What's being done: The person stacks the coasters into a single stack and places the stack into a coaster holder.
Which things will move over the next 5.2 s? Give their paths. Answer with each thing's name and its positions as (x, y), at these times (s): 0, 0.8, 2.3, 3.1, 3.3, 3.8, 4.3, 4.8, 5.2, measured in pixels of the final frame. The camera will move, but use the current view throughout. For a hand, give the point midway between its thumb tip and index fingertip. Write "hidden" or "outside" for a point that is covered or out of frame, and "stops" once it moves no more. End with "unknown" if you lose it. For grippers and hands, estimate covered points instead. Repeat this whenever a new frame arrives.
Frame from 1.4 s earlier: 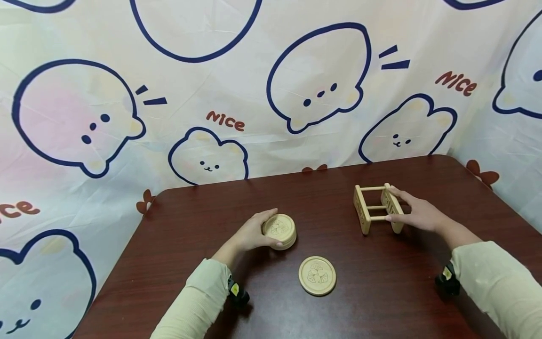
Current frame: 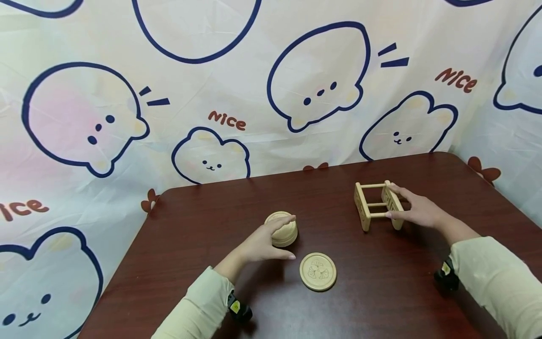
round wooden coaster: (318, 271) (318, 271) hidden (317, 272) (316, 271) (309, 259) (297, 240) (284, 226) (279, 224)
left hand: (290, 236) (311, 257) unknown

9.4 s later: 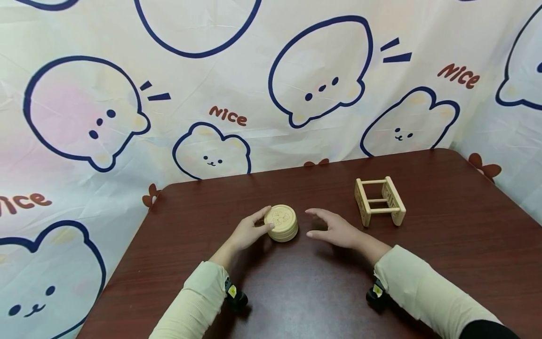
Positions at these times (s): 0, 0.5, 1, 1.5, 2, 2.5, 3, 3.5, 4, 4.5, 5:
stack of round wooden coasters: (281, 223) (281, 223) (282, 223) (281, 223) (280, 223) (278, 222) (276, 222) (274, 223) (281, 218) (296, 212) (316, 207)
left hand: (267, 215) (268, 215) (269, 214) (269, 215) (267, 214) (262, 215) (261, 215) (257, 218) (263, 213) (277, 209) (296, 202)
right hand: (301, 221) (291, 224) (288, 219) (286, 220) (292, 222) (287, 222) (279, 224) (276, 224) (283, 219) (298, 212) (316, 204)

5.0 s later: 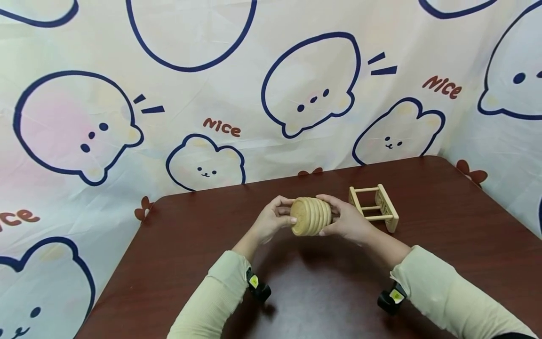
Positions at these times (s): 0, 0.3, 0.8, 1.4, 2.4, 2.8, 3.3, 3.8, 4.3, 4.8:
stack of round wooden coasters: (311, 217) (322, 212) (338, 201) (354, 197) (375, 193) (378, 197) (378, 197) (373, 200) stops
left hand: (291, 212) (302, 207) (320, 196) (337, 191) (359, 186) (363, 189) (365, 189) (360, 193) (357, 193) (337, 198)
right hand: (311, 214) (322, 210) (340, 199) (356, 194) (376, 190) (379, 193) (379, 194) (375, 199) stops

